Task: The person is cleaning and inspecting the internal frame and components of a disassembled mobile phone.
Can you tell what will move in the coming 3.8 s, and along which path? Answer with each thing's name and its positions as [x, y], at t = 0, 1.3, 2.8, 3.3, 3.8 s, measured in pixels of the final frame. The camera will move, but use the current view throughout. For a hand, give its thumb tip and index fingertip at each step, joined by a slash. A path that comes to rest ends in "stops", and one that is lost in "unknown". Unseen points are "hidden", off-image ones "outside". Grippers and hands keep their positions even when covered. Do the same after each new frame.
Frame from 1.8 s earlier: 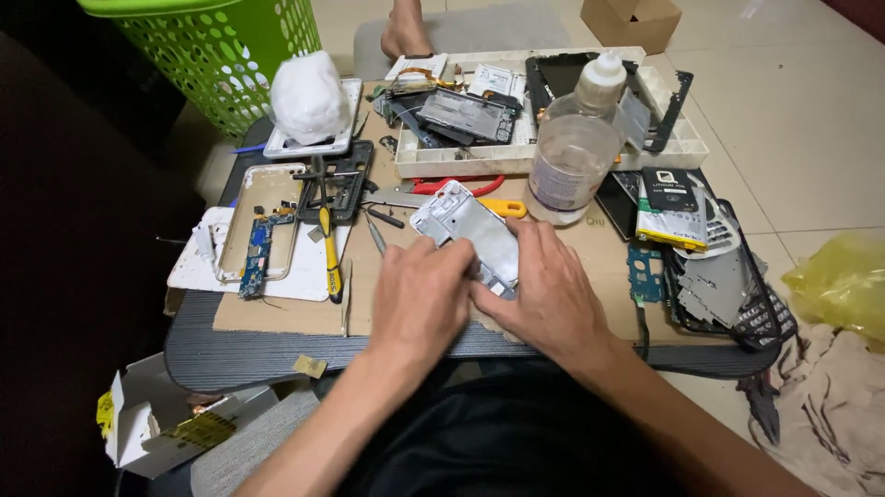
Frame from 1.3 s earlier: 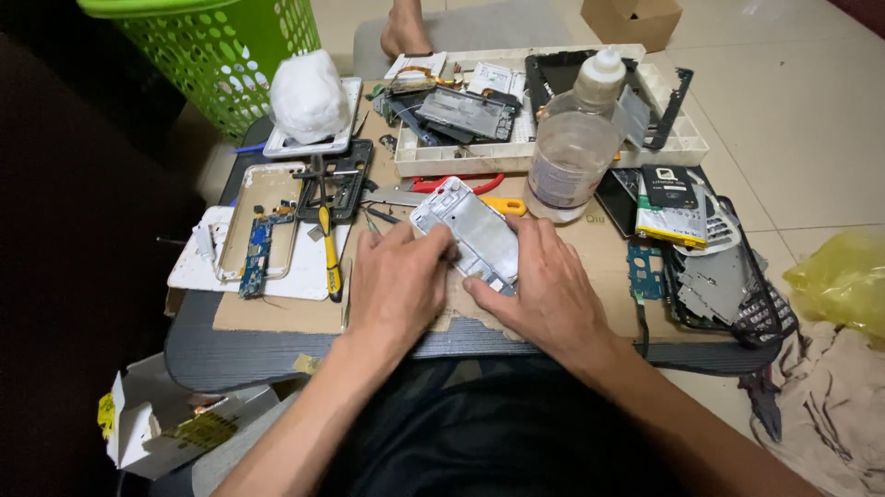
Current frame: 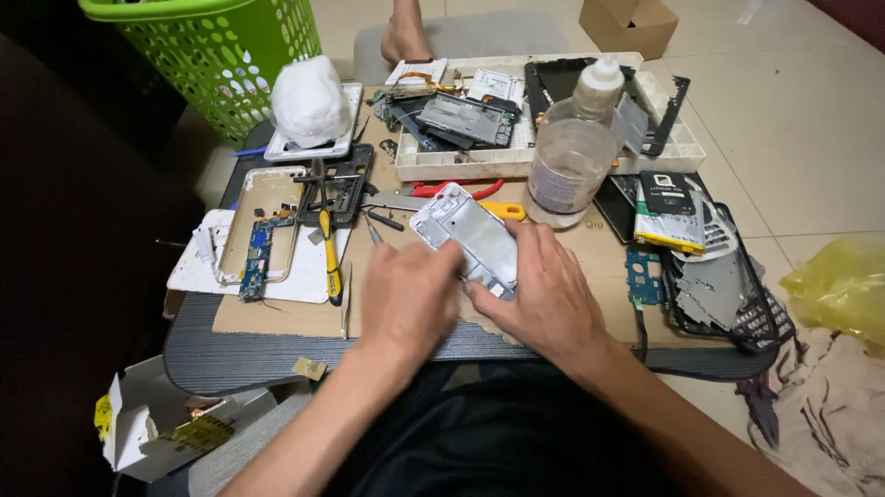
left hand: [452, 272]/[452, 271] [465, 272]/[466, 280] [445, 240]/[468, 227] [427, 229]/[441, 224] [456, 244]/[457, 239]

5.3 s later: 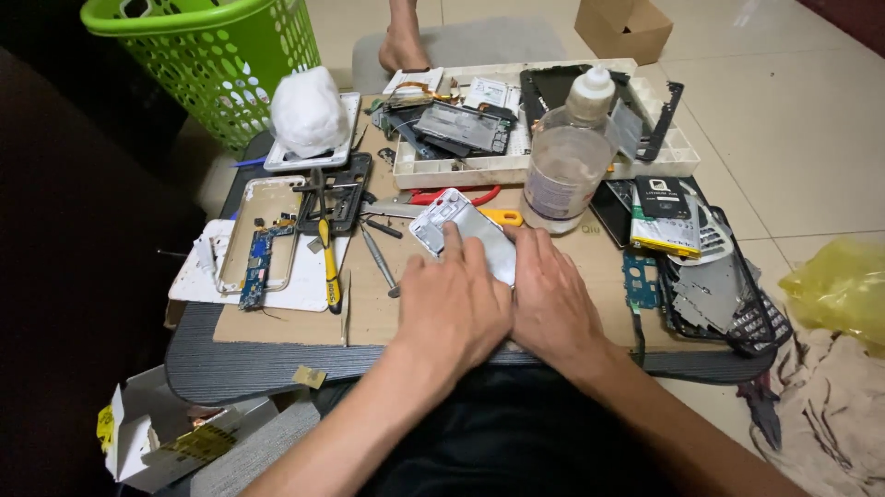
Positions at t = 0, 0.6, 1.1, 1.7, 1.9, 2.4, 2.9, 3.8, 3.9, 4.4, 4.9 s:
left hand: [493, 281]/[471, 256] [507, 282]/[485, 238] [498, 289]/[481, 258] [506, 302]/[500, 260] [456, 256]/[468, 237] [474, 278]/[486, 250] [483, 283]/[483, 261] [484, 264]/[459, 245] [506, 281]/[474, 260] [501, 260]/[462, 260] [467, 253]/[446, 230]
right hand: [490, 284]/[503, 225] [489, 286]/[501, 228] [492, 286]/[501, 226] [492, 291]/[500, 228] [470, 296]/[503, 228] [467, 299]/[502, 230] [472, 294]/[503, 231] [479, 291]/[501, 228] [496, 283]/[499, 228] [490, 280]/[500, 230] [479, 309]/[499, 223]

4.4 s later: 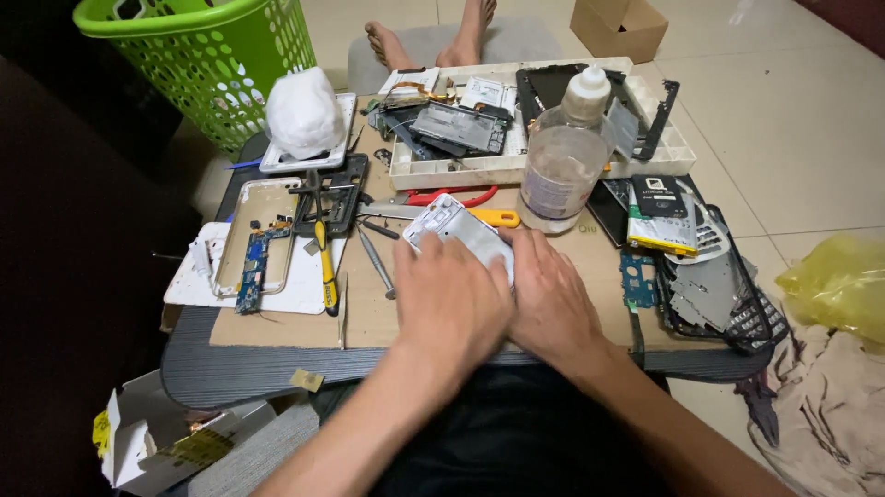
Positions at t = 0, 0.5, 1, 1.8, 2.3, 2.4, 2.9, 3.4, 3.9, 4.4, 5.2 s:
yellow-handled brush: [322, 243] [322, 243] [322, 243] [322, 243] [322, 243] [322, 243] [322, 243] [322, 243] [322, 243] [310, 223] [412, 209]
left hand: [500, 259]/[462, 259] [467, 253]/[445, 230] [500, 272]/[484, 255] [493, 262]/[477, 241] [504, 271]/[485, 242] [475, 246]/[464, 227] [466, 235]/[457, 221] [482, 267]/[492, 261] [388, 269]/[390, 264] [308, 246]/[305, 234] [400, 248]/[421, 208]
right hand: [490, 279]/[500, 230] [478, 308]/[498, 223] [491, 298]/[497, 227] [477, 302]/[498, 227] [494, 286]/[498, 228] [476, 304]/[498, 227] [478, 302]/[497, 227] [477, 308]/[499, 225] [507, 258]/[511, 242] [490, 260]/[494, 228] [494, 257]/[485, 215]

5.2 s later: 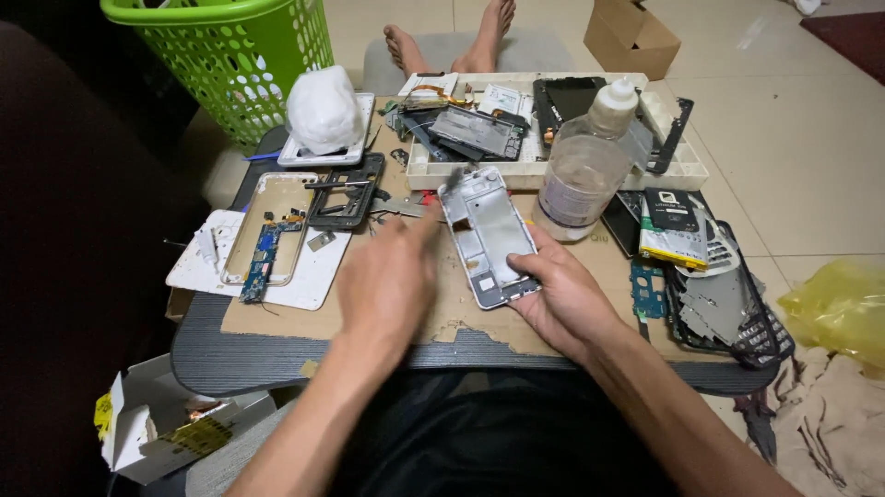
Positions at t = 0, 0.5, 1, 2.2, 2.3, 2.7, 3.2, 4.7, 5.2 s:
yellow-handled brush: [436, 207] [432, 203] [428, 203] [442, 199] [449, 196] [450, 196] [472, 201] [463, 253] [375, 202]
left hand: [420, 245]/[442, 208] [413, 245]/[432, 206] [411, 253]/[430, 209] [420, 238]/[441, 203] [428, 232]/[453, 199] [425, 231]/[445, 210] [454, 245]/[468, 214] [449, 288]/[462, 257] [358, 224]/[371, 197]
right hand: [511, 260]/[503, 218] [517, 260]/[506, 218] [516, 258]/[505, 218] [517, 258]/[510, 221] [518, 256]/[511, 219] [517, 258]/[509, 222] [516, 261]/[512, 226] [510, 263]/[503, 229] [522, 262]/[515, 232]

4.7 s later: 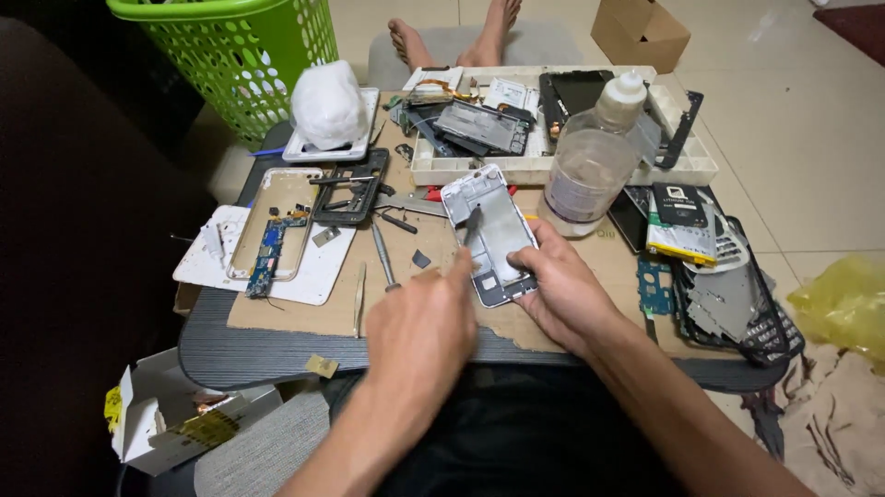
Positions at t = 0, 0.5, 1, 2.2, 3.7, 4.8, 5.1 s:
white phone mid-frame: [491, 236] [499, 241] [510, 271] [510, 279] [507, 274] [511, 271] [514, 271]
yellow-handled brush: [463, 251] [375, 199] [340, 226] stops
small gray sandpaper piece: [420, 258] [420, 258] [420, 258] [457, 256] hidden [487, 264] hidden
left hand: [451, 287]/[464, 256] [360, 222]/[373, 196] [392, 236]/[389, 229] [445, 264]/[451, 254] [521, 291]/[481, 287] [526, 305]/[483, 267] [519, 301]/[485, 264]
right hand: [513, 261]/[506, 227] [524, 260]/[518, 230] [530, 269]/[535, 243] [527, 273]/[538, 253] [529, 268]/[544, 253] stops

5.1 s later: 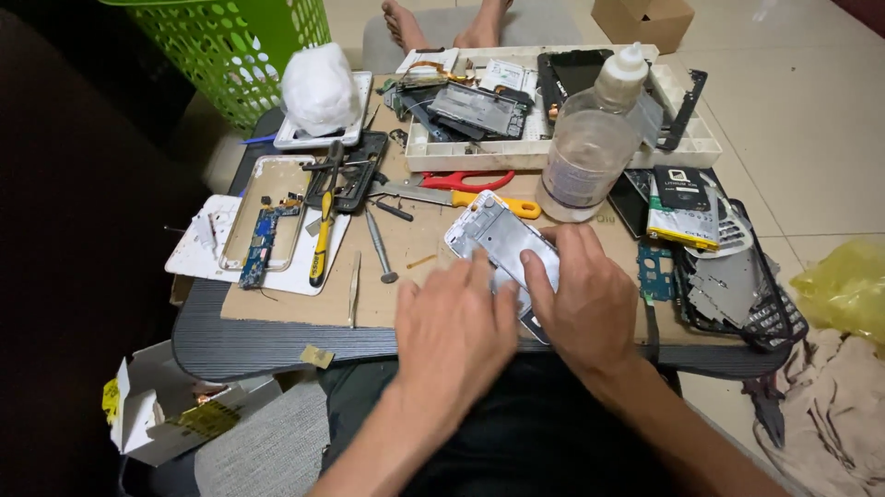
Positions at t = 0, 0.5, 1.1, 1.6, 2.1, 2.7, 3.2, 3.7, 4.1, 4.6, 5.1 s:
left hand: [510, 288]/[477, 250] [504, 281]/[471, 248] [495, 277]/[456, 246] [514, 276]/[455, 248] [492, 263]/[451, 241] [492, 269]/[457, 250] [446, 246]/[441, 233] [438, 242]/[439, 240] [442, 245]/[443, 243] [452, 247]/[447, 247] [440, 252]/[437, 252]

